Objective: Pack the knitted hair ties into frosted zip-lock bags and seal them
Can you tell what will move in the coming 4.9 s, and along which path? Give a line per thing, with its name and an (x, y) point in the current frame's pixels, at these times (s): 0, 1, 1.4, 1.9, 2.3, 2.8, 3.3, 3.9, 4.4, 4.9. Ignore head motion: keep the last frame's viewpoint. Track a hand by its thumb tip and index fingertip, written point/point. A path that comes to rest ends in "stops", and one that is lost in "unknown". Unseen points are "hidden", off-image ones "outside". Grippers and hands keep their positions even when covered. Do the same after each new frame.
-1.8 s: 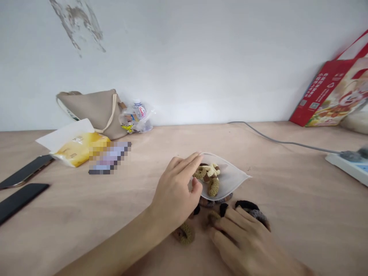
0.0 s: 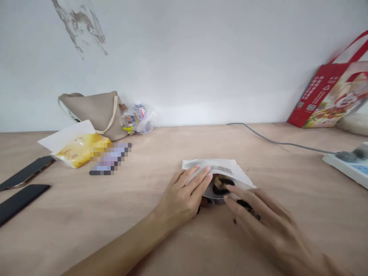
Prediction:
frosted zip-lock bag: (219, 178) (217, 177) (200, 173) (208, 176) (190, 161) (205, 177) (215, 182) (214, 184) stops
black knitted hair tie: (222, 184) (204, 178) (197, 176) (197, 176) hidden hidden hidden hidden hidden hidden
gray knitted hair tie: hidden (217, 182) (205, 179) (190, 176) hidden hidden hidden hidden hidden hidden
black knitted hair tie: (246, 206) (246, 206) (249, 213) (196, 161) hidden hidden hidden hidden hidden hidden
black knitted hair tie: (188, 211) (188, 211) (188, 211) (188, 211) (188, 211) (221, 244) (227, 224) (210, 176) hidden hidden
gray knitted hair tie: (206, 203) (206, 203) (206, 203) (206, 203) (206, 198) hidden hidden (236, 223) (225, 207) (204, 187)
black knitted hair tie: hidden hidden (229, 180) (229, 180) (232, 192) (235, 210) (239, 208) stops
left hand: (199, 189)/(211, 180) (198, 192)/(214, 175) (178, 173)/(189, 154) (184, 178)/(194, 157) (171, 160)/(177, 142) (192, 187)/(205, 169) (192, 189)/(207, 170) (191, 189)/(204, 169) stops
right hand: (250, 224)/(228, 215) (250, 218)/(230, 208) (258, 228)/(245, 220) (226, 193)/(215, 191) (196, 209)/(192, 182) (234, 257)/(216, 230) (236, 247)/(221, 244) (243, 254)/(230, 254) (234, 225)/(220, 220) (231, 223)/(226, 226)

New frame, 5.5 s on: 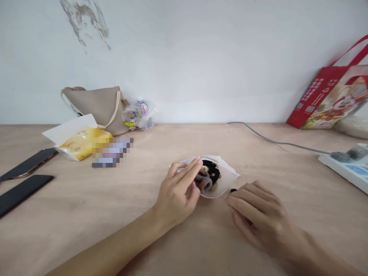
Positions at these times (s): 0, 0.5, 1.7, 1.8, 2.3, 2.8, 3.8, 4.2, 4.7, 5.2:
frosted zip-lock bag: (213, 176) (214, 176) (215, 178) (215, 177) (216, 177) (211, 174) (216, 185) (218, 190) (231, 195) (248, 197)
gray knitted hair tie: hidden (212, 198) (259, 225) (259, 225) hidden hidden (205, 177) (228, 179) hidden hidden
black knitted hair tie: (233, 191) (233, 191) (233, 191) (242, 196) (237, 201) (215, 171) hidden hidden hidden hidden
left hand: (192, 181)/(206, 161) (193, 182)/(209, 162) (193, 180)/(206, 163) (192, 181)/(206, 163) (193, 181)/(207, 162) (196, 184)/(212, 165) (190, 178)/(210, 153) (190, 161)/(203, 151) (182, 185)/(180, 193) (191, 198)/(200, 198)
right hand: (234, 208)/(221, 210) (221, 212)/(209, 206) (245, 189)/(238, 192) (251, 204)/(249, 204) (241, 202)/(236, 205) (225, 184)/(219, 194) (231, 193)/(224, 178) (261, 176)/(247, 175) (286, 169)/(279, 176) (207, 199)/(200, 192)

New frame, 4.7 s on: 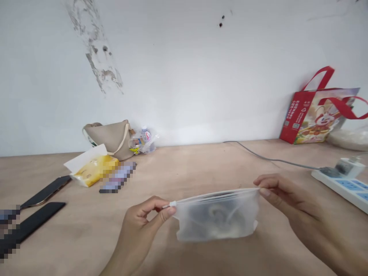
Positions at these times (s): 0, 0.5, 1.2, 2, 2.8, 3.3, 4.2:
frosted zip-lock bag: (216, 215) (228, 217) (203, 218) (208, 233) (211, 232) (210, 230) (209, 226)
left hand: (175, 207)/(174, 215) (181, 218)/(189, 218) (168, 200)/(170, 200) (215, 265)/(207, 204) (222, 250)/(212, 206) (216, 248)/(210, 198) (208, 267)/(212, 203)
right hand: (262, 189)/(259, 196) (191, 218)/(188, 213) (229, 201)/(221, 192) (214, 251)/(207, 217) (211, 261)/(212, 210) (212, 261)/(213, 201) (218, 255)/(222, 197)

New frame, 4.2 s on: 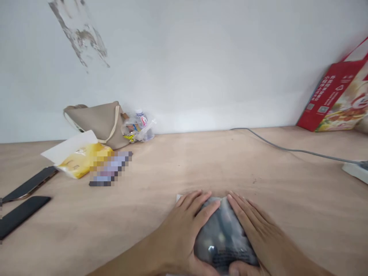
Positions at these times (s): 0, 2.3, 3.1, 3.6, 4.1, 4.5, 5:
frosted zip-lock bag: (219, 233) (223, 233) (222, 219) (222, 214) (218, 205) (217, 180) (195, 147)
right hand: (230, 269)/(238, 201) (257, 212)/(265, 228) (256, 211)/(258, 224) (254, 208)/(263, 226) (262, 208)/(255, 213) (257, 189)/(240, 184) (224, 175)/(220, 168)

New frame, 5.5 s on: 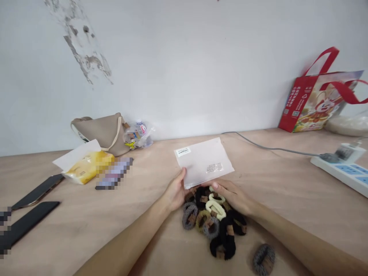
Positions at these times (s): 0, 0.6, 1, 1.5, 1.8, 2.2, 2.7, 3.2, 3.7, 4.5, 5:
frosted zip-lock bag: (204, 162) (202, 169) (198, 170) (202, 175) (198, 174) (195, 177) (194, 179) (198, 181) (198, 181) stops
olive knitted hair tie: hidden (232, 214) (232, 214) (232, 214) (232, 214) (213, 199) (192, 183) (188, 175) (188, 175) hidden hidden
olive knitted hair tie: hidden (233, 227) (233, 227) (233, 227) (233, 227) (233, 227) (233, 227) (233, 227) (232, 221) (191, 180) (191, 180)
olive knitted hair tie: (203, 221) (207, 247) (207, 247) (207, 247) (207, 247) (207, 247) (207, 247) (207, 247) (207, 247) (205, 218) (204, 202)
cream knitted hair tie: (217, 199) (217, 214) stops
cream knitted hair tie: (214, 189) (215, 200) stops
cream knitted hair tie: (216, 209) (216, 229) stops
gray knitted hair tie: (190, 216) (190, 237) stops
gray knitted hair tie: (211, 228) (216, 256) stops
left hand: (186, 167)/(195, 166) (181, 177)/(188, 175) (175, 175)/(175, 173) (186, 194)/(192, 192) (181, 188)/(188, 179) (181, 188)/(186, 177) (177, 188)/(186, 175) stops
right hand: (211, 184)/(201, 187) (217, 190)/(207, 183) (221, 180)/(216, 173) (222, 185)/(215, 179) (221, 199)/(215, 193) (238, 219)/(228, 215) (209, 194)/(202, 199) (241, 232)/(232, 232) (237, 219)/(232, 220) (199, 256)/(203, 259) (214, 218)/(202, 222)

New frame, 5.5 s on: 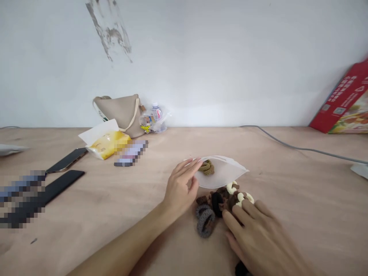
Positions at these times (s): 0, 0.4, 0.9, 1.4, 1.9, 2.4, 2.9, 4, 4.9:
olive knitted hair tie: hidden (231, 203) (206, 171) stops
cream knitted hair tie: (246, 199) (243, 197) (241, 194) (240, 193) (215, 180) stops
cream knitted hair tie: (232, 188) (232, 188) (232, 188) (232, 188) (235, 192) (237, 196) (219, 166) stops
cream knitted hair tie: (247, 222) (247, 222) (247, 222) (247, 222) (247, 222) (247, 222) (247, 222) (235, 205) (236, 199)
right hand: (234, 228)/(223, 221) (237, 211)/(228, 215) (245, 194)/(237, 192) (241, 213)/(233, 215) (235, 183)/(228, 184) (247, 208)/(234, 204) (251, 194)/(242, 194) (254, 213)/(237, 213) (252, 212)/(241, 209)

